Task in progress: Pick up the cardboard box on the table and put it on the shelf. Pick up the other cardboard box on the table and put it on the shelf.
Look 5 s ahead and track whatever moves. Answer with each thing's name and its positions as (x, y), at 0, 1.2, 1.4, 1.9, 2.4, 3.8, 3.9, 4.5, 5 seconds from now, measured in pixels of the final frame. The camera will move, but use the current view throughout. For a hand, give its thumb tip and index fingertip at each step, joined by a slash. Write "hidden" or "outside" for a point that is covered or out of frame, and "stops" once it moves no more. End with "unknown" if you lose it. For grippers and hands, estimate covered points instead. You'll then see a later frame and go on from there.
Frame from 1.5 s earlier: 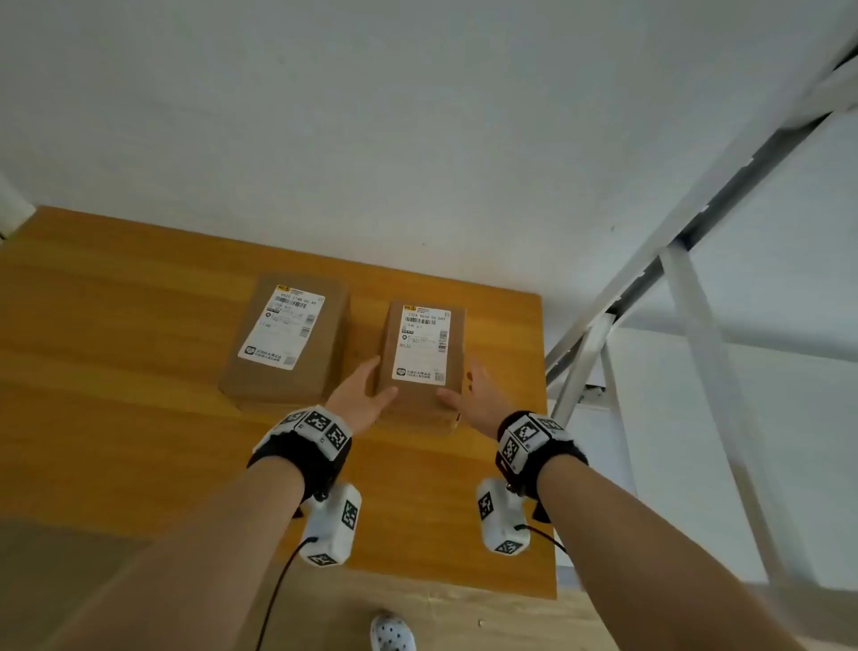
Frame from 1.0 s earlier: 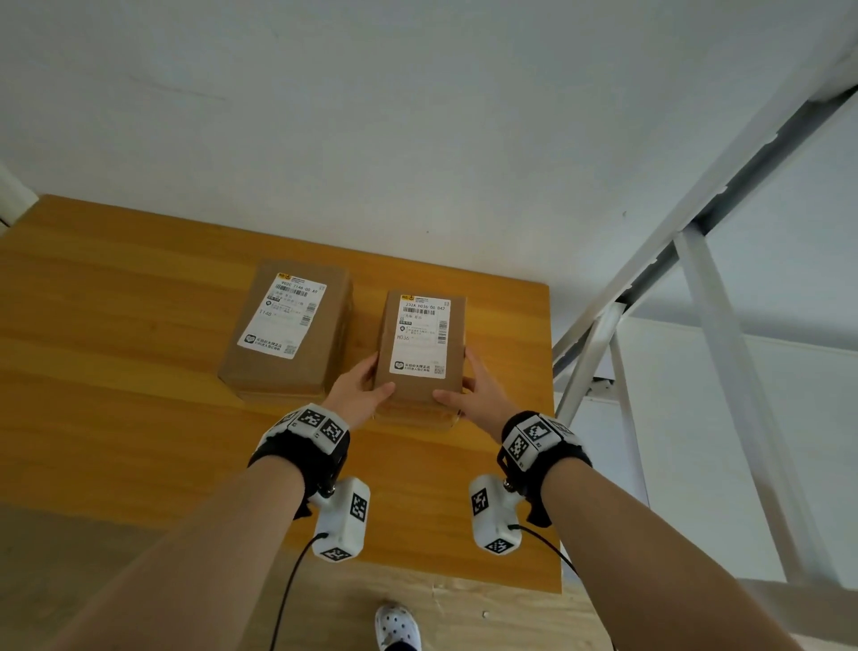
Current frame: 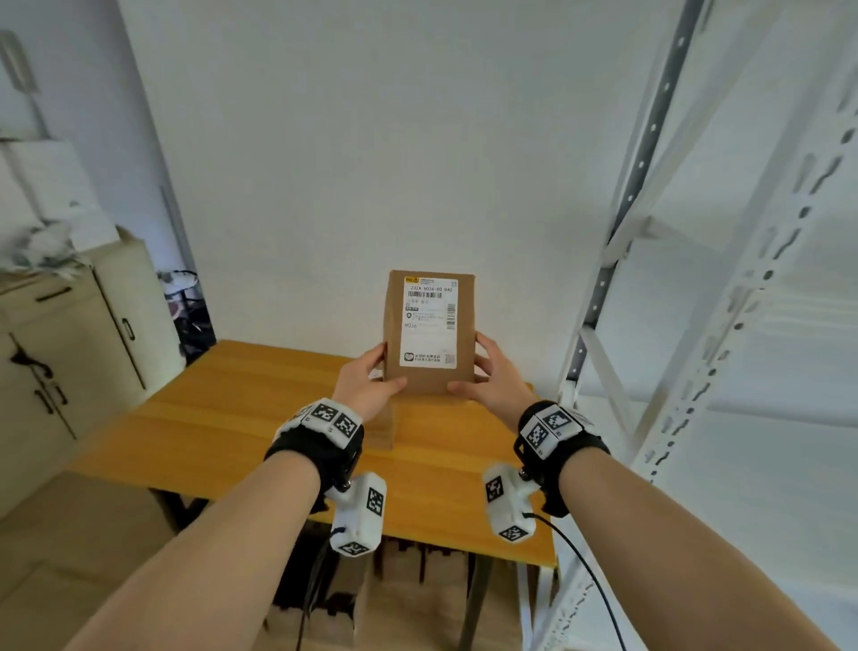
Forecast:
small cardboard box with shipping label: (429, 332) (572, 318) (675, 342) outside outside (852, 230) (846, 231) (836, 230) (836, 230)
left hand: (406, 383)/(392, 341) (562, 411)/(523, 326) (705, 475)/(640, 363) outside outside outside outside outside outside/(828, 495)
right hand: (447, 390)/(471, 334) (638, 424)/(662, 323) (792, 480)/(801, 351) outside outside outside outside outside outside

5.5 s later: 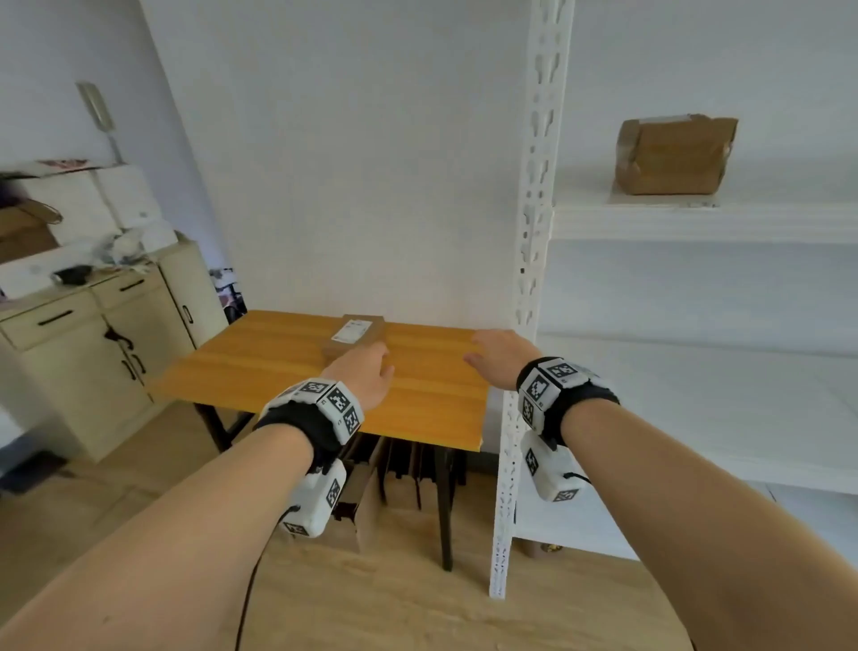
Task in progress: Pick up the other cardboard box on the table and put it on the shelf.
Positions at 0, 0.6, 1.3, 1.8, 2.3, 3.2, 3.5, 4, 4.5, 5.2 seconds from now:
larger cardboard box with shipping label: (354, 338) (354, 338) (354, 338) (351, 333) (358, 311) (363, 261) (384, 278) (452, 343) (562, 392) (652, 356)
left hand: (393, 363)/(389, 348) (308, 354)/(310, 349) (318, 337)/(318, 335) (335, 345)/(332, 343) (336, 327)/(337, 324) (334, 292)/(334, 269) (353, 309)/(352, 288) (411, 376)/(412, 351) (522, 437)/(509, 398) (627, 390)/(604, 359)
right hand: (466, 350)/(474, 346) (357, 343)/(369, 345) (357, 331)/(363, 333) (353, 341)/(371, 331) (362, 331)/(381, 314) (373, 301)/(393, 263) (395, 323)/(419, 278) (463, 399)/(489, 348) (600, 461)/(604, 401) (691, 401)/(692, 359)

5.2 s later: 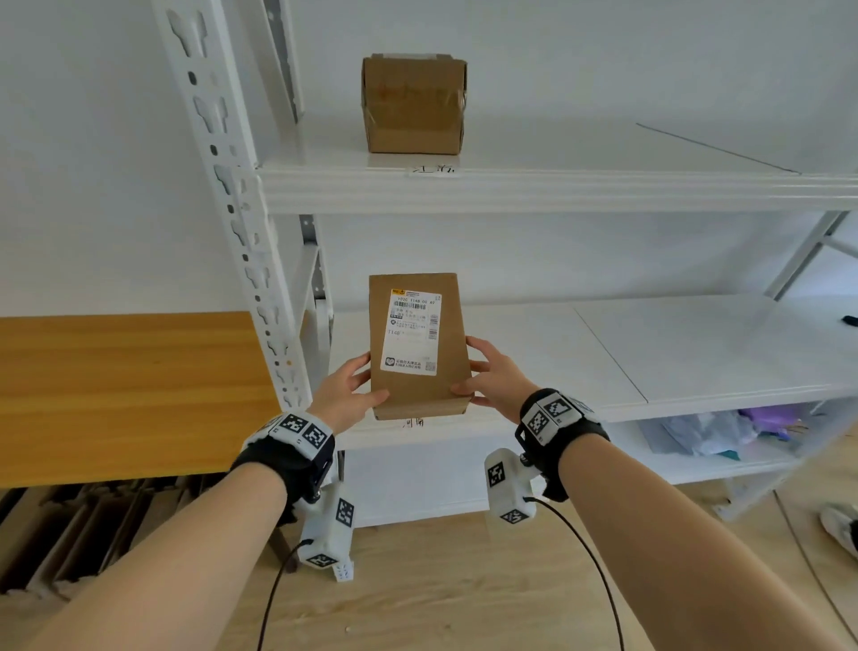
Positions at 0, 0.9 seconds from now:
left hand: (389, 392)/(372, 354) (388, 372)/(376, 353)
right hand: (453, 393)/(458, 342) (429, 367)/(434, 343)

